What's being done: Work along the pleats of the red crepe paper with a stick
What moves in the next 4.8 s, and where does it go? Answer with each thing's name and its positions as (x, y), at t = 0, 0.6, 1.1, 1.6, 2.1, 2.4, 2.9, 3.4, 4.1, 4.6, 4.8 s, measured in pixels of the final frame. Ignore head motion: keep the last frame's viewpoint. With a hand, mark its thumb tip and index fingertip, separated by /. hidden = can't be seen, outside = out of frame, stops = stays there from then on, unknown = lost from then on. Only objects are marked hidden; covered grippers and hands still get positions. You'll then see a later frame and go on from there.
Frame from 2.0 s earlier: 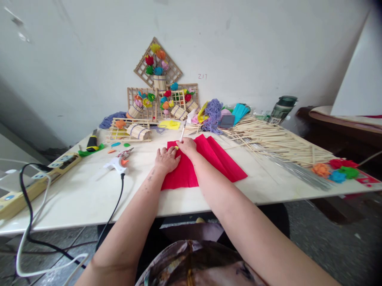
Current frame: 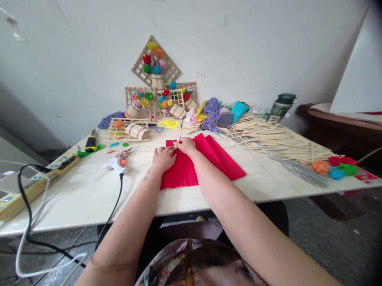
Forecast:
left hand: (176, 154)/(176, 149) (176, 154)/(176, 149) (174, 154)/(173, 146) (173, 155)/(171, 144) (173, 155)/(171, 144) (174, 154)/(171, 144) (173, 155)/(170, 143) stops

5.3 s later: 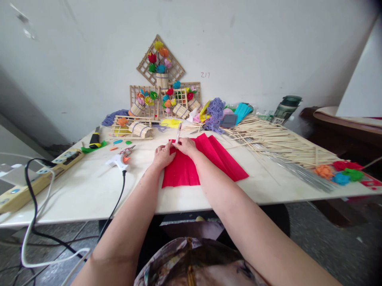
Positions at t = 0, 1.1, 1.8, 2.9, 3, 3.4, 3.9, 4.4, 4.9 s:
white pen-like stick: (178, 133) (179, 134) (179, 133) (190, 133) (190, 133) (183, 146) (184, 145) (183, 146) (187, 143)
left hand: (174, 153)/(171, 141) (175, 153)/(171, 140) (175, 153)/(171, 141) (178, 151)/(180, 147) (178, 151)/(181, 147) (179, 153)/(175, 141) (180, 153)/(174, 143) stops
right hand: (172, 143)/(176, 144) (171, 143)/(176, 145) (172, 142)/(176, 143) (184, 136)/(182, 137) (183, 138)/(181, 136) (179, 145)/(178, 140) (183, 145)/(179, 141) (184, 144)/(180, 141) (187, 141)/(183, 139)

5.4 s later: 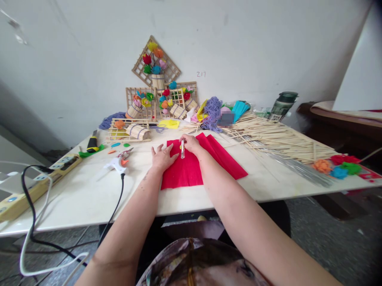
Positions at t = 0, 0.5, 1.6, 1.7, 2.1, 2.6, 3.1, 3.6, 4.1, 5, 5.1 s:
white pen-like stick: (183, 149) (183, 142) (186, 137) stops
left hand: (178, 154)/(174, 145) (178, 154)/(176, 146) (187, 149)/(180, 149) (186, 151)/(183, 149) stops
right hand: (184, 144)/(180, 141) (183, 140)/(181, 138) (183, 138)/(183, 139) (182, 138)/(183, 140) (182, 138)/(183, 140) (185, 137)/(184, 137) (185, 140)/(182, 139) (185, 142)/(182, 139) (183, 134)/(185, 137) (182, 138)/(182, 138) (181, 139)/(180, 139)

